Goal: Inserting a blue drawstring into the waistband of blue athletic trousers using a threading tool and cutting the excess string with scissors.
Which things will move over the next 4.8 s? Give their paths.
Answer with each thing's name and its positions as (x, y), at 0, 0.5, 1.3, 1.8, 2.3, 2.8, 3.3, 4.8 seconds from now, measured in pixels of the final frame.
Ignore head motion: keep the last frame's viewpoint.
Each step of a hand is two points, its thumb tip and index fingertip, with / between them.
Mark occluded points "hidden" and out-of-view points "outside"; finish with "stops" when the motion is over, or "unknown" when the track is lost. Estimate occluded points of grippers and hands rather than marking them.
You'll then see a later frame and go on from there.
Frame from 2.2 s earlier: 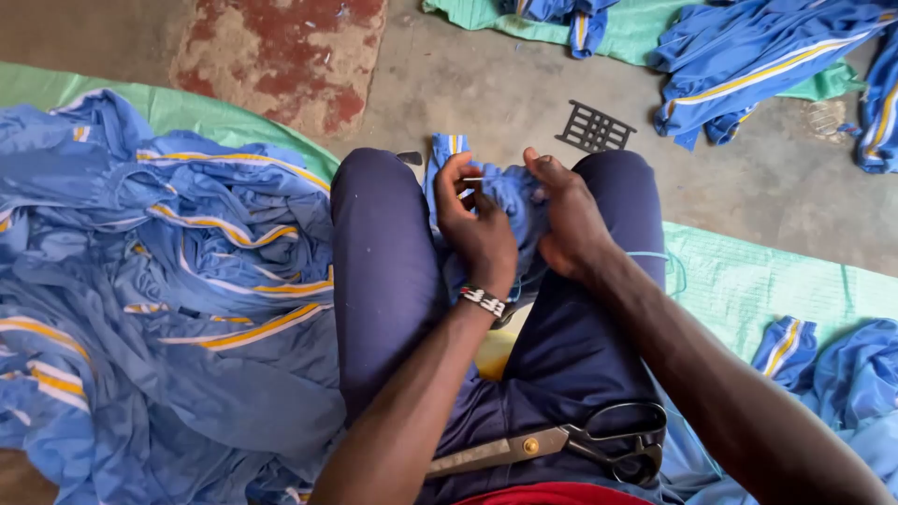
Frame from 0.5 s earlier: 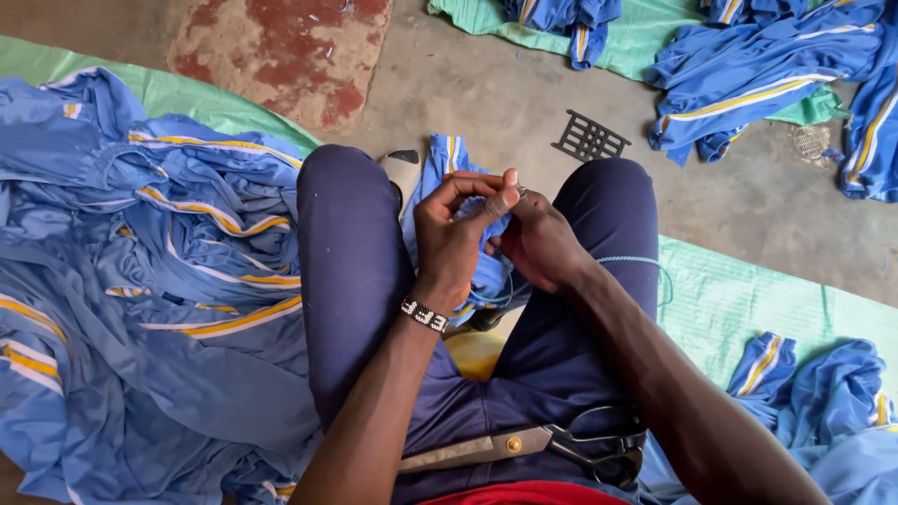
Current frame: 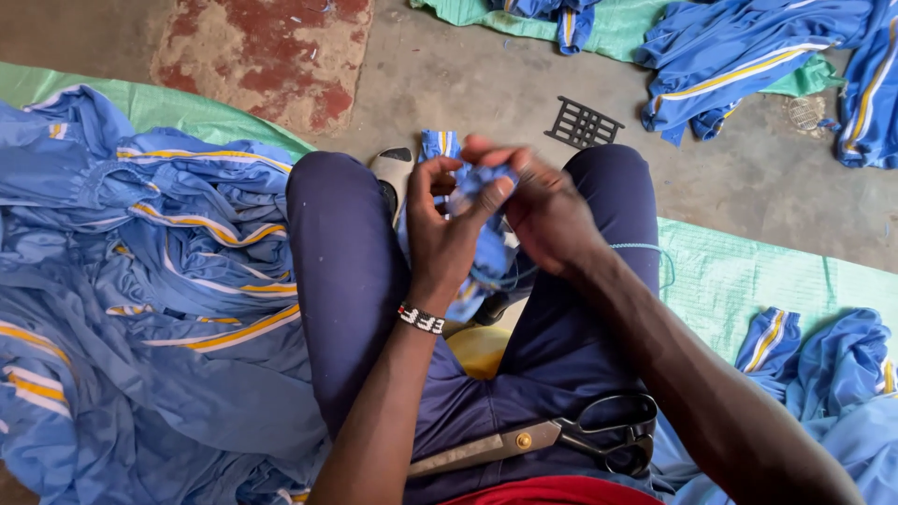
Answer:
blue athletic trousers: (477, 231) (513, 226) (476, 225) (448, 199) (540, 243) (544, 220) (508, 206) (441, 179)
light blue drawstring: (629, 247) (589, 294) (570, 275) (543, 289) (543, 289) (516, 243) (568, 264) (428, 311)
thin metal threading tool: (586, 148) (664, 109) (718, 169) (716, 224) (699, 192) (673, 142) (628, 55) (598, 293)
left hand: (507, 182)/(460, 167) (467, 207)/(463, 238) (426, 165)/(422, 185) (401, 165)/(414, 170) (489, 232)/(522, 185) (452, 174)/(447, 166) (521, 178)/(497, 166) (387, 76)/(378, 95)
right hand: (519, 154)/(483, 157) (724, 65)/(720, 82) (798, 124)/(778, 134) (766, 149)/(769, 169) (613, 217)/(642, 192) (651, 186)/(704, 162) (552, 136)/(607, 108) (591, 316)/(565, 317)

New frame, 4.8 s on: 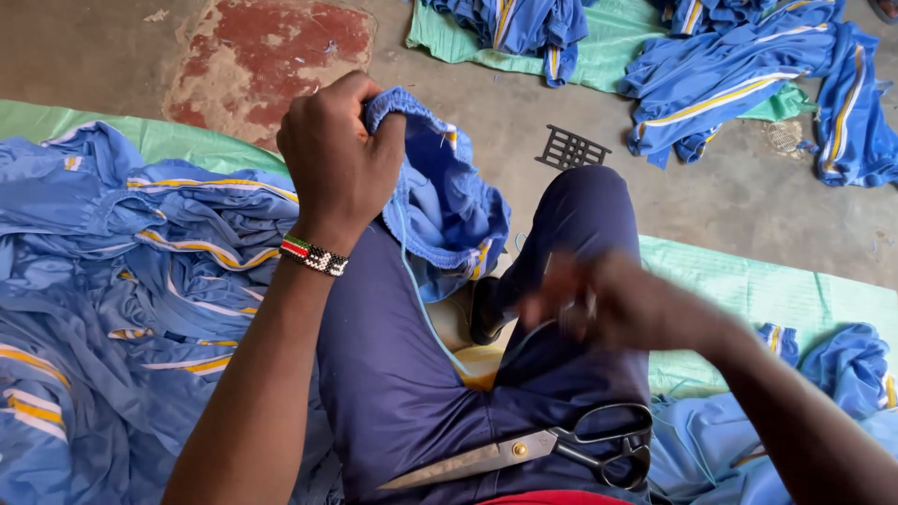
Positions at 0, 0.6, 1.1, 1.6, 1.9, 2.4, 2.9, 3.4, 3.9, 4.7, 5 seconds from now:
blue athletic trousers: (438, 196) (447, 192) (508, 235) (558, 262) (557, 224) (540, 260) (612, 292) (602, 270) (607, 256) (587, 258) (587, 258)
light blue drawstring: (428, 323) (522, 213) (522, 213) (522, 213) (522, 213) (522, 213) (522, 213) (599, 258) (693, 163) (605, 200) (580, 204)
thin metal threading tool: (591, 302) (736, 287) (843, 275) hidden hidden hidden hidden hidden hidden hidden hidden
left hand: (387, 105)/(378, 122) (239, 116)/(228, 126) (271, 130)/(227, 143) (398, 122)/(380, 107) (472, 152)/(446, 89) (284, 176)/(257, 165) (475, 112)/(464, 124) (574, 148)/(581, 191) (682, 180)/(659, 186) (592, 218)/(597, 210) (554, 219)/(558, 213)
right hand: (584, 324)/(559, 326) (625, 170)/(648, 175) (782, 340)/(834, 320) unknown

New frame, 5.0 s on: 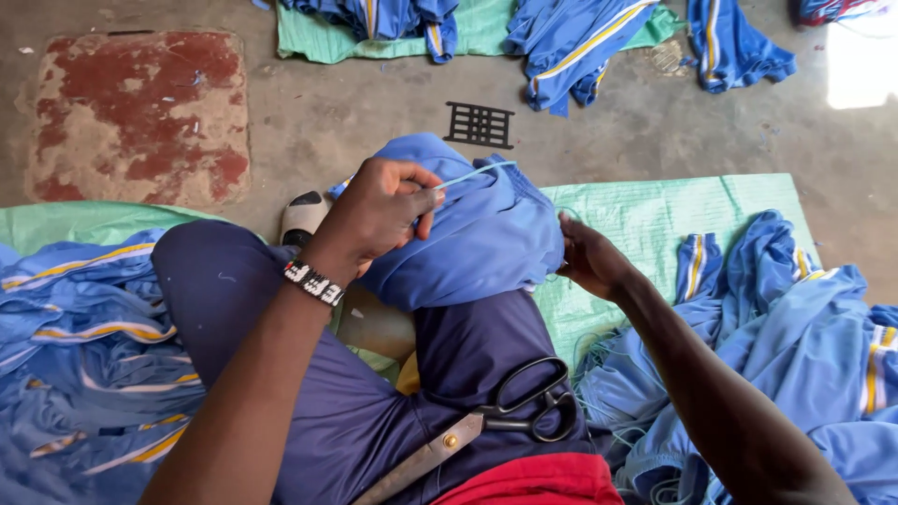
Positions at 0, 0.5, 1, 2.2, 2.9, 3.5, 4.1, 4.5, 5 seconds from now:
blue athletic trousers: (470, 231) (470, 231) (470, 231) (470, 231) (470, 231) (470, 231) (470, 231) (470, 231) (672, 309)
black-handled tailor scissors: (467, 432) (467, 432) (467, 432) (466, 401) (502, 360) (488, 294) (489, 414) (500, 437) (500, 437)
light blue drawstring: (470, 174) (471, 173) (480, 177) (419, 244) (414, 237) (417, 223) (370, 277) (379, 293) (412, 261)
left hand: (435, 200)/(441, 191) (448, 198)/(457, 197) (451, 205)/(469, 223) (351, 259)/(371, 261) (348, 258)/(365, 260) (342, 259)/(329, 241) (214, 225)/(191, 222) (285, 217)/(262, 209) (306, 202)/(288, 197)
right hand: (556, 210)/(548, 229) (536, 157)/(531, 198) (718, 290)/(733, 287) (500, 395)/(472, 368) (573, 394)/(557, 337) (506, 359)/(522, 326) (536, 455)/(532, 382) (519, 190)/(533, 140) unknown

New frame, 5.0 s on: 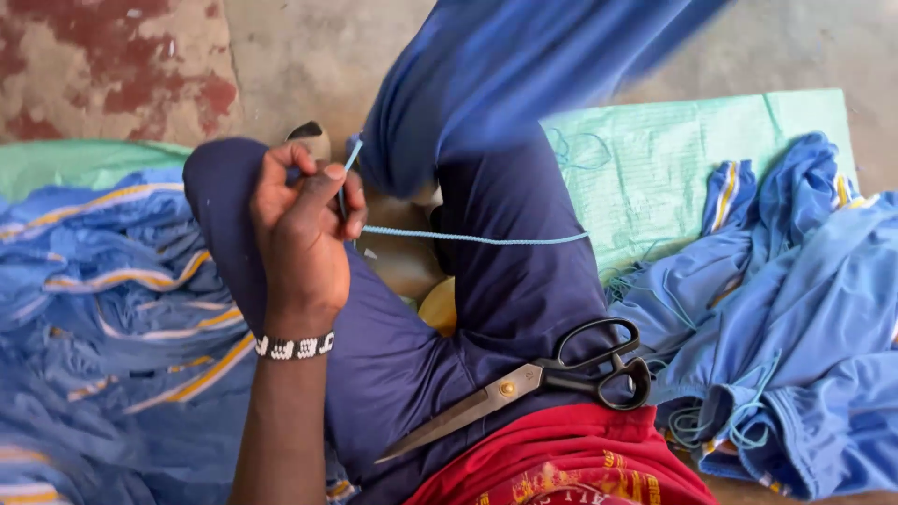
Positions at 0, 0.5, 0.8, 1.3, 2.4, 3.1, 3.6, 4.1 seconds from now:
blue athletic trousers: (714, 279) (848, 323) outside outside hidden hidden hidden hidden
light blue drawstring: (449, 236) (403, 310) (458, 298) (599, 296) (433, 154) (339, 233) (394, 225) (407, 225)
thin metal threading tool: hidden hidden hidden hidden (390, 235) (360, 250) (402, 282) (404, 289)
left hand: (331, 174)/(309, 168) (285, 152)/(277, 139) (325, 202)/(333, 185) (518, 232)/(532, 210) (383, 229)/(392, 205) (368, 247)/(377, 238) (377, 247)/(375, 240) (382, 249)/(379, 241)

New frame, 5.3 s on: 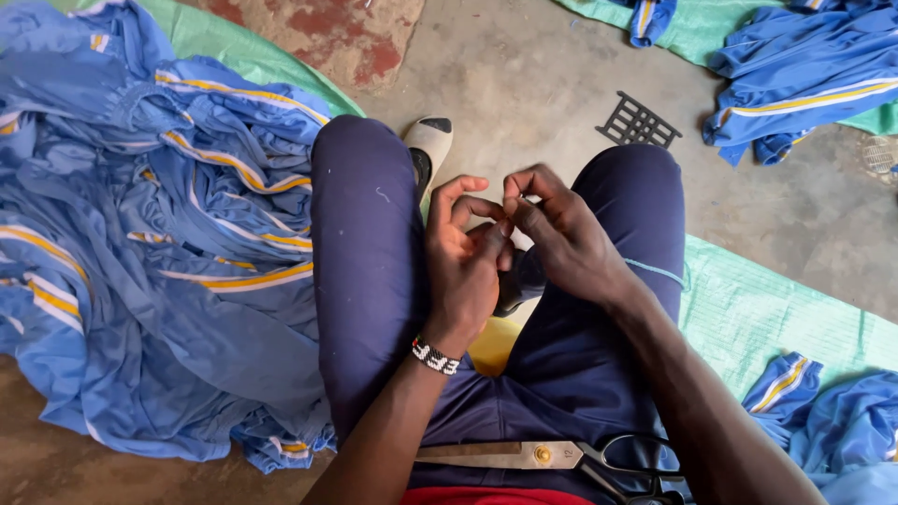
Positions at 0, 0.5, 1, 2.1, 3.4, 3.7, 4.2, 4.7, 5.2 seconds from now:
blue athletic trousers: hidden hidden hidden (117, 392) (479, 160) (498, 190) (549, 249) (559, 295) (541, 297)
light blue drawstring: (638, 267) (558, 248) (478, 280) hidden (653, 291) (695, 287) (649, 243) (604, 199) (647, 225)
thin metal threading tool: (505, 227) (505, 236) (498, 240) (461, 151) (541, 165) (641, 126) (606, 106) (669, 121) (692, 162)
left hand: (503, 222)/(484, 187) (503, 245)/(506, 226) (293, 301)/(259, 271) (196, 426)/(176, 440) (461, 89)/(468, 78) (471, 145)/(457, 117) (512, 240)/(547, 206) (521, 266)/(567, 233) (558, 252)/(580, 216)
right hand: (507, 207)/(498, 204) (595, 121)/(610, 79) (510, 153)/(512, 199) (504, 169)/(494, 187) (483, 257)/(540, 201) (569, 189)/(617, 187) (569, 244)/(624, 210) (623, 218)/(670, 225) (668, 193)/(662, 238)

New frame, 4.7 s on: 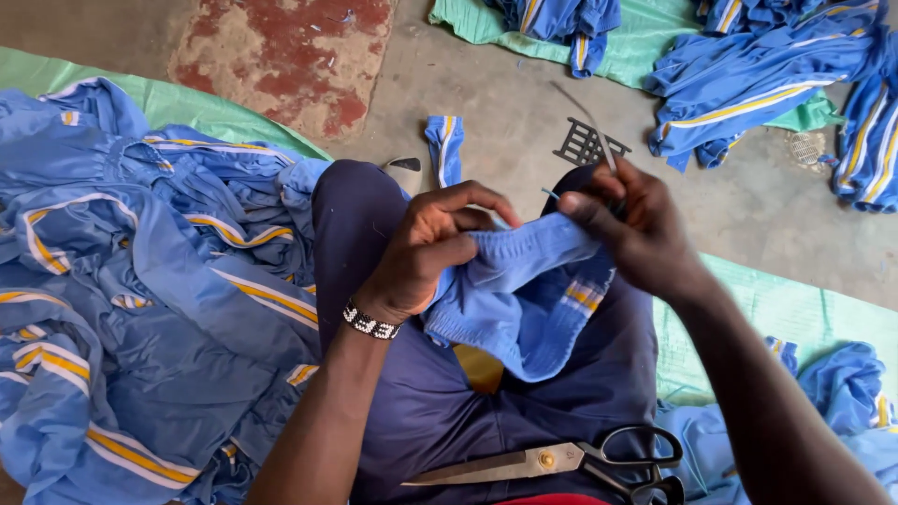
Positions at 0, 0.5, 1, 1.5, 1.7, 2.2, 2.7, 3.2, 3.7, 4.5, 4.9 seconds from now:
blue athletic trousers: (519, 281) (504, 284) (495, 300) (493, 300) (494, 300) (500, 291) (514, 280) (522, 272) (511, 280) (522, 262) (510, 255)
light blue drawstring: (550, 194) (593, 212) (573, 214) (551, 217) (579, 228) (657, 261) (657, 261) (657, 261) (657, 261) (657, 261) hidden
thin metal threading tool: (589, 119) (616, 151) (532, 229) (535, 216) hidden hidden hidden hidden hidden hidden hidden
left hand: (479, 256)/(515, 223) (512, 242)/(527, 209) (513, 246)/(530, 211) (512, 238)/(535, 204) (509, 234)/(523, 185) (486, 238)/(496, 214) (500, 220)/(502, 215) (469, 235)/(502, 205) (517, 204)/(502, 229) (507, 234)/(507, 220) (501, 236)/(529, 206)
right hand: (568, 207)/(607, 207) (600, 180)/(606, 221) (583, 233)/(628, 280) (522, 232)/(527, 193) (513, 225)/(506, 225) (496, 228)/(497, 214) (552, 195)/(552, 195) (567, 192)/(575, 194) (552, 166)/(523, 197) (561, 198)/(580, 222) (504, 224)/(513, 202)

